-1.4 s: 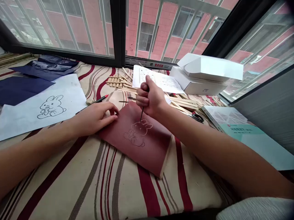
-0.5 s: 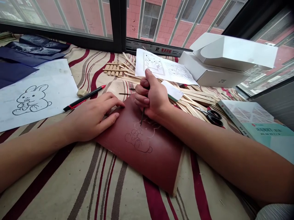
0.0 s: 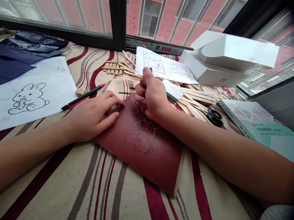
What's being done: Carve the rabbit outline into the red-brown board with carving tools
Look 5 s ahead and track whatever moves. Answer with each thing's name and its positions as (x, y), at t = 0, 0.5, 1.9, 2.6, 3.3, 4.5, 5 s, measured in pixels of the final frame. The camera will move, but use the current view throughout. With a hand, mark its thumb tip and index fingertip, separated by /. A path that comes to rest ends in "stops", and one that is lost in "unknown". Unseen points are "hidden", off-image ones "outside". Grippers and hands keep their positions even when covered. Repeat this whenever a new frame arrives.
thin black metal needle file: (145, 104) (145, 105) (140, 96) (141, 97) (205, 78) (168, 121) (167, 120)
right hand: (145, 69)/(146, 84) (147, 67)/(148, 84) (130, 62)/(138, 84) (133, 56)/(140, 83) (210, 79)/(199, 81) (170, 124)/(161, 125) (171, 123)/(162, 122)

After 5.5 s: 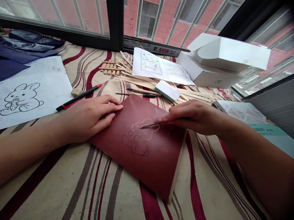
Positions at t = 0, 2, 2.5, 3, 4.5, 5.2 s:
thin black metal needle file: (164, 122) (146, 125) (149, 122) (150, 119) (165, 123) (164, 123)
right hand: (168, 124)/(162, 127) (138, 109)/(151, 111) (169, 108)/(171, 118) (147, 113)/(163, 103) (169, 125)/(155, 126) (168, 124)/(155, 125)

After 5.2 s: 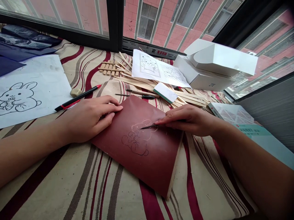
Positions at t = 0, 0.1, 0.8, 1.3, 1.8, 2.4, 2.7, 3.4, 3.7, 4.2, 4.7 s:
thin black metal needle file: (163, 123) (163, 123) (155, 123) (149, 122) (147, 125) (152, 124) (152, 122) (152, 119) (144, 128) (155, 123) (151, 121)

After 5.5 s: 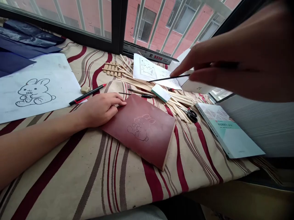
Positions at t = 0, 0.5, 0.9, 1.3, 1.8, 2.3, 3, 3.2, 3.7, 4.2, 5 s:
thin black metal needle file: (191, 75) hidden hidden hidden hidden hidden hidden hidden (146, 91) hidden hidden
black-handled pointed carving tool: (138, 95) (138, 95) (138, 95) (138, 95) (153, 87) (175, 84) (155, 90) (157, 94) (160, 102) stops
wooden-handled carving knife: (142, 92) (142, 92) (142, 92) (142, 92) (142, 92) (142, 92) (142, 92) (142, 92) (144, 93) (145, 93) (160, 95)
left hand: (117, 107)/(126, 106) (125, 128)/(139, 123) (123, 117)/(132, 110) (126, 123)/(135, 114) (135, 135)/(144, 121) (126, 109)/(127, 102) (125, 109)/(128, 102) stops
right hand: (204, 56)/(191, 57) (156, 103)/(150, 98) (162, 101)/(154, 99) (153, 97)/(144, 96) (152, 89)/(146, 85) (175, 70)/(174, 74) (165, 45)/(161, 85) (170, 44)/(167, 89) (151, 80)/(151, 81) (146, 93)/(142, 92) (166, 99)/(165, 96)

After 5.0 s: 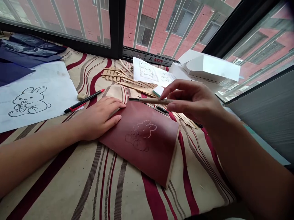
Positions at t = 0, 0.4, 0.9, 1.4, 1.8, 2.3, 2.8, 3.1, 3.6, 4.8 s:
wooden-handled carving knife: (158, 101) (149, 97) (149, 105) (152, 106) (152, 106) (155, 108) (158, 98) (149, 101) (154, 100) (160, 109)
right hand: (165, 105)/(165, 101) (144, 77)/(148, 91) (154, 67)/(151, 96) (156, 69)/(153, 101) (152, 71)/(152, 101) (161, 76)/(157, 103) (161, 60)/(151, 85) (153, 63)/(154, 98) (164, 61)/(160, 98) (174, 72)/(166, 106)

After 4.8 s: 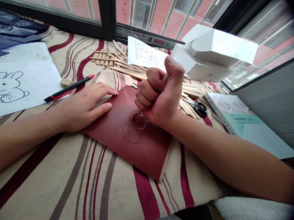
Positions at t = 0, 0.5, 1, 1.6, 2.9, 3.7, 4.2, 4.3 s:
wooden-handled carving knife: (153, 93) (155, 93) (172, 78) (156, 102) (152, 104) (152, 104) (152, 104) (154, 105)
left hand: (112, 104)/(119, 96) (103, 100)/(114, 94) (103, 99)/(111, 95) (103, 102)/(112, 97) (104, 102)/(112, 97) (105, 100)/(112, 96) stops
right hand: (171, 32)/(162, 90) (183, 37)/(163, 90) (179, 23)/(161, 80) (159, 107)/(150, 105) (151, 110)/(142, 113) (147, 112)/(141, 115) (145, 112)/(143, 114) (148, 112)/(144, 116)

